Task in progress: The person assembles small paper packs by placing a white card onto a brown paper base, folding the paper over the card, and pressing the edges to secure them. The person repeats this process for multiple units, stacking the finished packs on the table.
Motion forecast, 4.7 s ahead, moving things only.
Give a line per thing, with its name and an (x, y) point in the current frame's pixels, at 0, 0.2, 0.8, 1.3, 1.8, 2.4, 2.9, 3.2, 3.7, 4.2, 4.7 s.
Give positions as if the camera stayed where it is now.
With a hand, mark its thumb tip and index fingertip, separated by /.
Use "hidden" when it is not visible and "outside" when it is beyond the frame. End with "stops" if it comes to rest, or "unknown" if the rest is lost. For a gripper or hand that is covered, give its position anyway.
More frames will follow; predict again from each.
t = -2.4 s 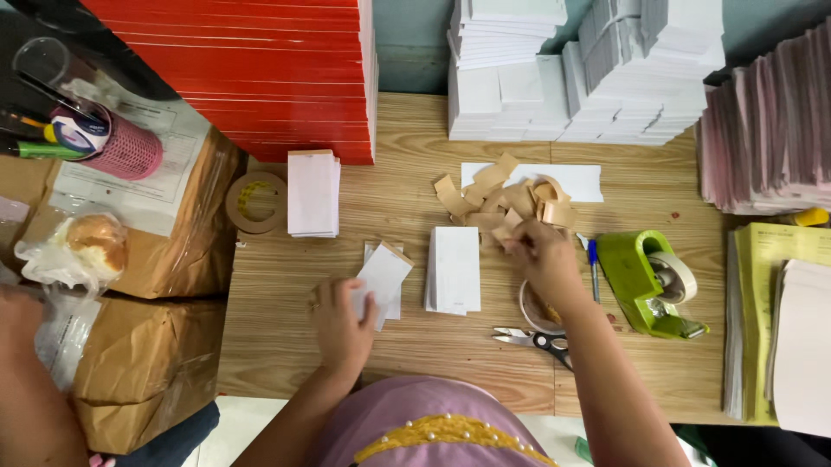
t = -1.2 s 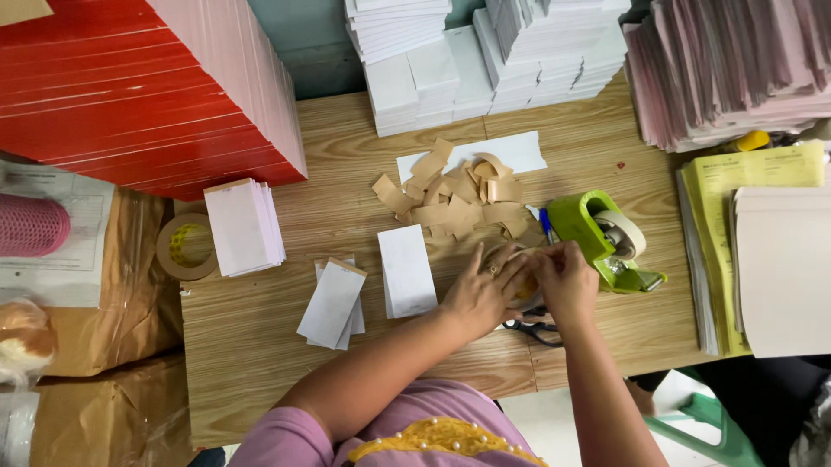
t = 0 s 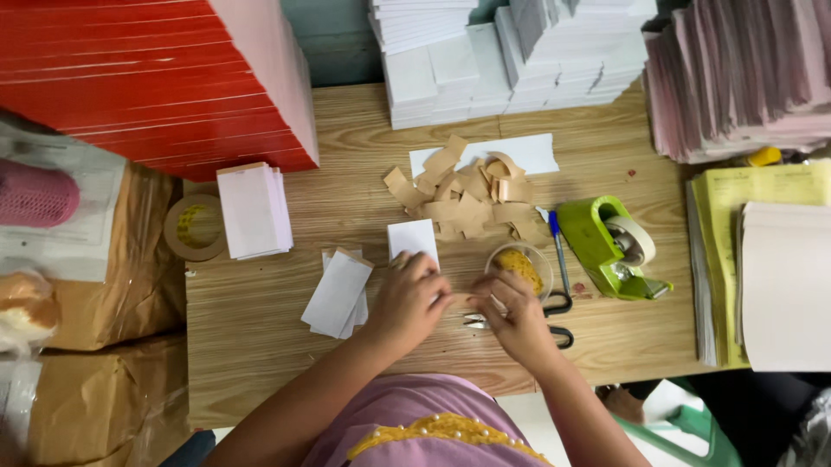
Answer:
small white paper pad: (413, 246) (413, 246) (413, 246) (413, 246) (413, 246) (413, 261) (410, 259) (408, 263) (411, 294) stops
brown paper tape strip: (460, 300) (431, 313) (423, 313) (422, 313) (423, 312) (418, 312) (429, 307) (420, 308) (416, 259) stops
left hand: (451, 299)/(443, 296) (416, 315)/(411, 314) (405, 309)/(396, 315) (404, 307)/(396, 316) (403, 308)/(396, 316) (410, 301)/(395, 315) (427, 315)/(419, 304) (419, 314)/(417, 312) (411, 266)/(405, 238) (409, 251)/(409, 237) (415, 281)/(421, 263)
right hand: (467, 304)/(467, 296) (440, 316)/(445, 310) (442, 308)/(446, 312) (440, 306)/(445, 310) (441, 304)/(444, 308) (423, 301)/(444, 305) (463, 288)/(459, 286) (423, 318)/(426, 305) (420, 269)/(420, 257) (413, 251)/(420, 247) (428, 273)/(426, 268)

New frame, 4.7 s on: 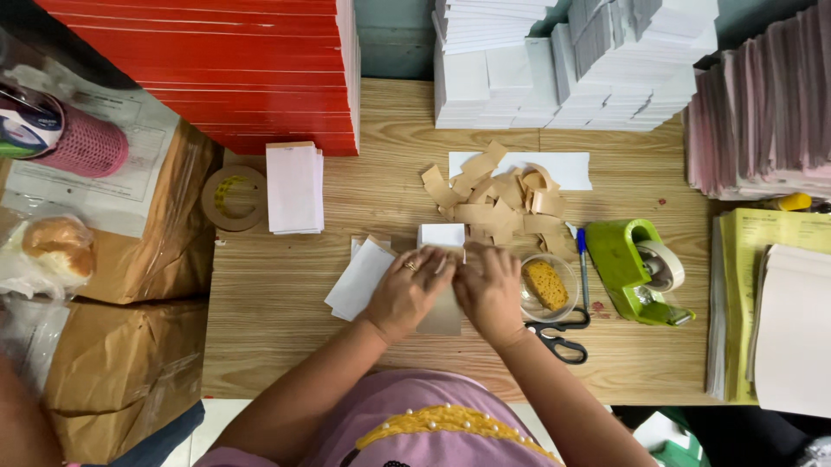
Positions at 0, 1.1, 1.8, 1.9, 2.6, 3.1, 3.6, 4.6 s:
small white paper pad: (440, 296) (416, 268) (360, 273) stops
brown paper tape strip: (445, 254) hidden (386, 241) stops
brown paper tape strip: hidden hidden (536, 287) (541, 286) (562, 281) (521, 298) (474, 319) (444, 313)
left hand: (448, 279)/(457, 262) (408, 297)/(414, 271) (468, 306)/(477, 301) (507, 328)/(527, 312) (558, 297)/(549, 277) (530, 283)/(519, 276) (464, 316)/(456, 312) (428, 309)/(419, 314)
right hand: (461, 272)/(460, 268) (488, 222)/(495, 205) (549, 281)/(557, 273) (558, 282)/(565, 275) (573, 280)/(582, 275) (513, 310)/(537, 276) (481, 319)/(484, 315) (465, 308)/(467, 317)

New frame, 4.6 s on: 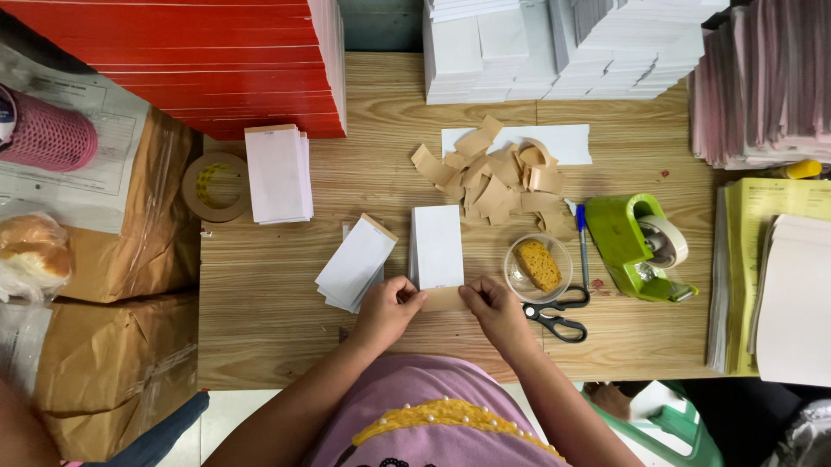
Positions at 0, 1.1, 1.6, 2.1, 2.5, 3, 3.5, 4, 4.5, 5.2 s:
small white paper pad: (439, 246) (440, 247) (441, 246) (441, 252) (440, 281) (435, 276) (435, 282) (432, 261) (430, 255) (380, 265)
brown paper tape strip: (443, 298) (438, 297) (452, 295) (453, 299) (447, 238) (444, 234) (441, 240) (432, 237) (424, 234) (373, 226)
left hand: (426, 295)/(417, 299) (426, 293)/(419, 299) (438, 305)/(432, 293) (454, 309)/(452, 307) (444, 246)/(437, 228) (436, 232)/(443, 224) (441, 260)/(443, 254) (452, 316)/(452, 277) (451, 309)/(458, 269) (437, 269)/(434, 253)
right hand: (464, 292)/(466, 301) (438, 289)/(466, 279) (492, 294)/(478, 281) (458, 306)/(461, 298) (453, 250)/(458, 247) (446, 236)/(451, 235) (450, 259)/(447, 252) (418, 243)/(427, 231) (511, 212)/(508, 193) (506, 240)/(501, 231)

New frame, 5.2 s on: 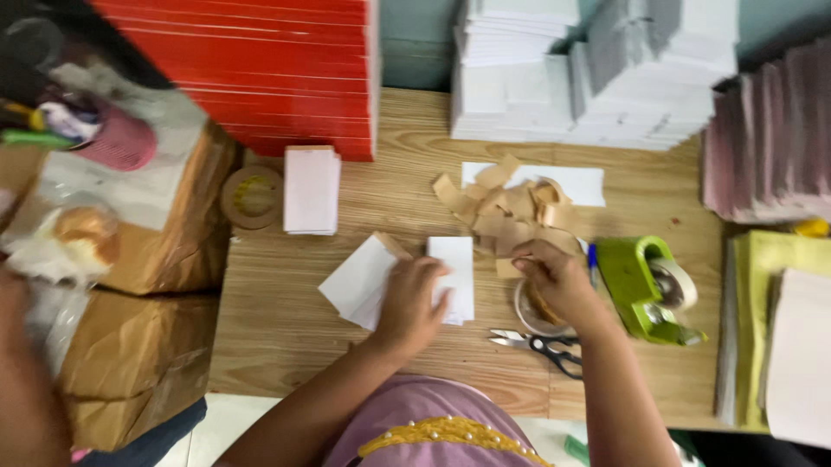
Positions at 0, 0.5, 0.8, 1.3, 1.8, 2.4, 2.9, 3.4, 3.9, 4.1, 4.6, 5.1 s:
small white paper pad: (393, 283) (365, 273) stops
brown paper tape strip: (512, 266) (559, 292) (566, 289) (540, 301) (510, 314) (450, 330) (449, 324) (449, 325) (446, 325) (450, 324) (461, 319) (467, 301)
left hand: (449, 288)/(448, 272) (537, 341)/(555, 300) (564, 330)/(571, 292) (537, 289)/(528, 281) (502, 304)/(495, 304) (433, 324)/(428, 326) (434, 319)/(427, 324) (434, 317)/(426, 322) (434, 318)/(427, 323) (426, 315)/(425, 326) (461, 325)/(452, 324) (460, 307)/(472, 292)
right hand: (516, 267)/(512, 258) (557, 290)/(573, 287) (572, 289)/(584, 285) (533, 319)/(556, 285) (511, 316)/(522, 294) (469, 329)/(471, 336) (470, 322)/(471, 329) (469, 318)/(470, 326) (456, 314)/(475, 315) (477, 312)/(474, 311) (473, 346)/(472, 313) (470, 308)/(472, 303)

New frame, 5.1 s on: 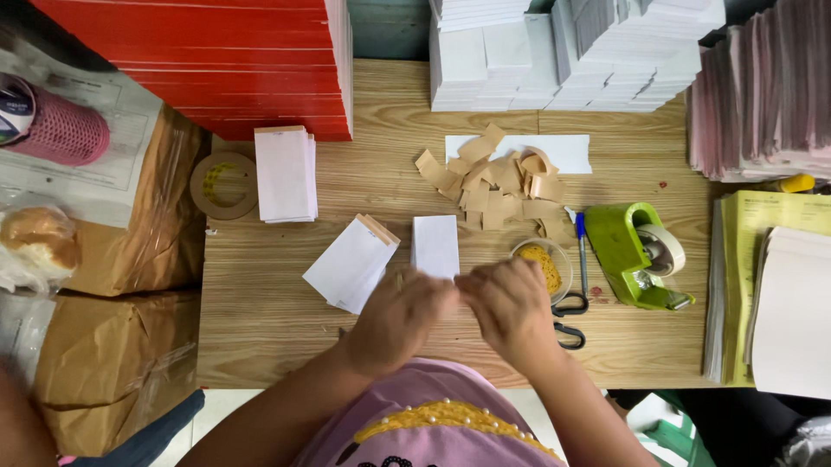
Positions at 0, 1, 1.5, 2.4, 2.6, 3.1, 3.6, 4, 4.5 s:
small white paper pad: (436, 272) (437, 297) (435, 288) (436, 279) (433, 277) (423, 307) (384, 275) (363, 269) (347, 270)
brown paper tape strip: (456, 284) (446, 257) (434, 259) (441, 258) (438, 258) (455, 268) (395, 235) (364, 230) (358, 230)
brown paper tape strip: hidden hidden hidden hidden hidden hidden hidden (482, 208) (521, 255)
left hand: (449, 291)/(460, 275) (437, 261)/(446, 249) (449, 293)/(447, 289) (463, 324)/(457, 284) (444, 324)/(447, 290) (417, 286)/(420, 257) (374, 252)/(367, 234) (344, 247)/(344, 226) (477, 271)/(487, 256)
right hand: (459, 291)/(461, 285) (448, 267)/(446, 257) (461, 262)/(463, 254) (473, 263)/(478, 258) (475, 266)/(470, 256) (448, 249)/(445, 259) (475, 237)/(468, 228) (474, 202)/(489, 204) (536, 252)/(542, 241)

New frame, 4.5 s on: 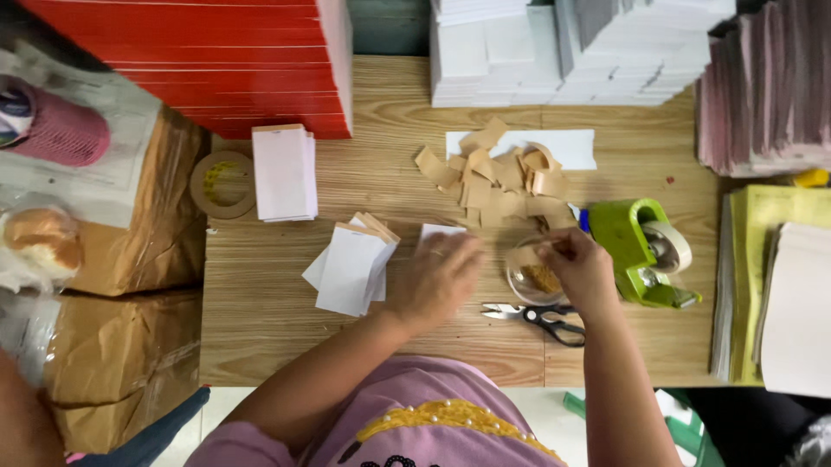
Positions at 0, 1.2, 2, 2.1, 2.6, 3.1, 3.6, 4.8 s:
brown paper tape strip: (525, 254) hidden (448, 318) (443, 322) (439, 317) stops
left hand: (479, 271)/(489, 256) (539, 264)/(527, 257) (438, 314)/(430, 316) (431, 315)/(425, 320) (422, 309)/(411, 314) (420, 306)/(411, 313) (422, 306)/(411, 311) (437, 322)/(424, 307)
right hand: (540, 251)/(546, 240) (525, 286)/(547, 266) (464, 321)/(465, 320) (460, 322)/(461, 324) (454, 314)/(458, 321) (454, 314)/(458, 322) (454, 311)/(461, 315) (459, 304)/(457, 312)

